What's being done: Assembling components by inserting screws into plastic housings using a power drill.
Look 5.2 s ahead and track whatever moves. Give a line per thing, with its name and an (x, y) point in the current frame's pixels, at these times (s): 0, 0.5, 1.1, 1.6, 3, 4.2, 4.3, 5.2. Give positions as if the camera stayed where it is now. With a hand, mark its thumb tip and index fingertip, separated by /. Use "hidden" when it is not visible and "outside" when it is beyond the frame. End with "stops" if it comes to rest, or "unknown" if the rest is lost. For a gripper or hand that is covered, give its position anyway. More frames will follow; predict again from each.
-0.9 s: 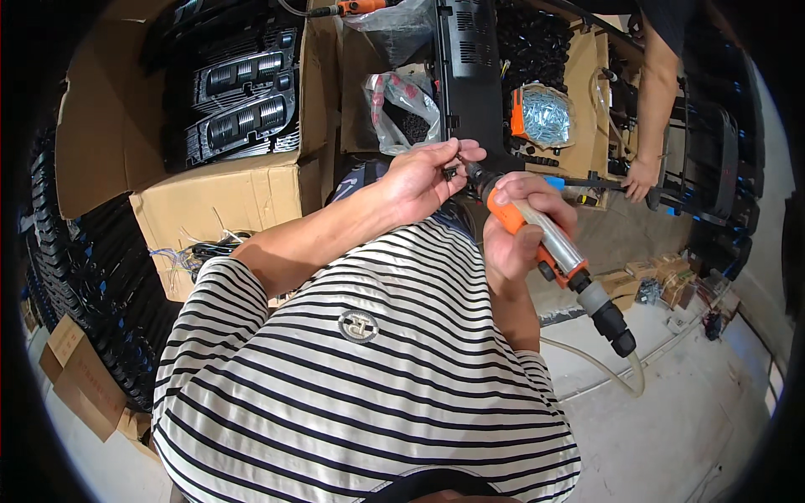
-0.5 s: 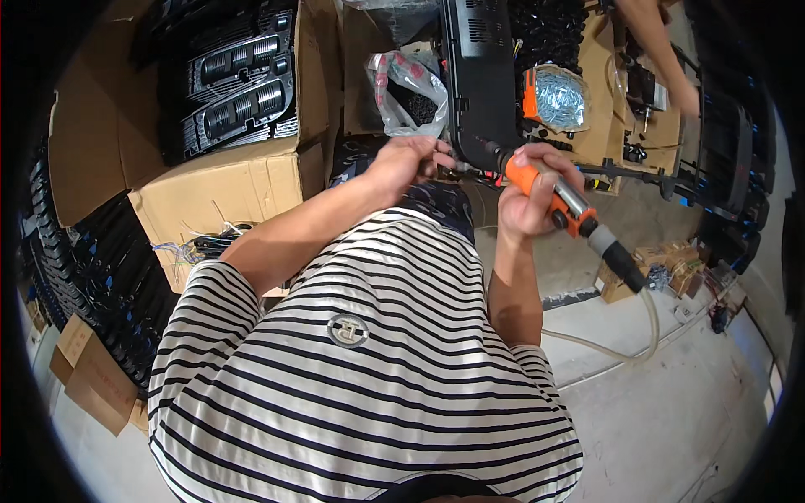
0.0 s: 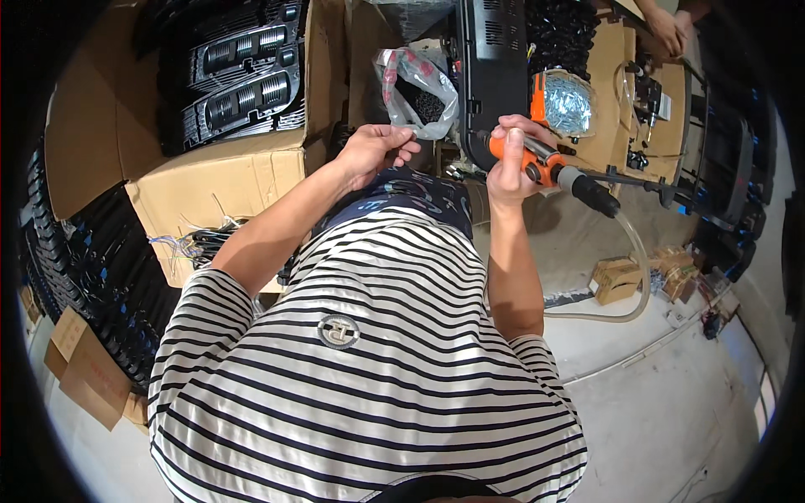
orange pneumatic screwdriver with hose: (538, 161) (527, 152) (547, 178) (575, 156) (585, 252) (666, 214) (671, 219) (614, 177)
handful of small black screws: hidden hidden (438, 150) hidden hidden (491, 79) (503, 105) hidden
left hand: (407, 127)/(414, 139) (422, 123)/(427, 132) (456, 127)/(463, 134) (460, 106)/(468, 113) outside (490, 64)/(504, 71) (505, 85)/(517, 93) (448, 135)/(458, 139)
right hand: (515, 129)/(519, 125) (495, 121)/(500, 121) (550, 160)/(541, 143) (585, 136)/(568, 118) (605, 242)/(598, 235) (682, 208)/(674, 176) (684, 215)/(676, 178) (620, 158)/(614, 143)

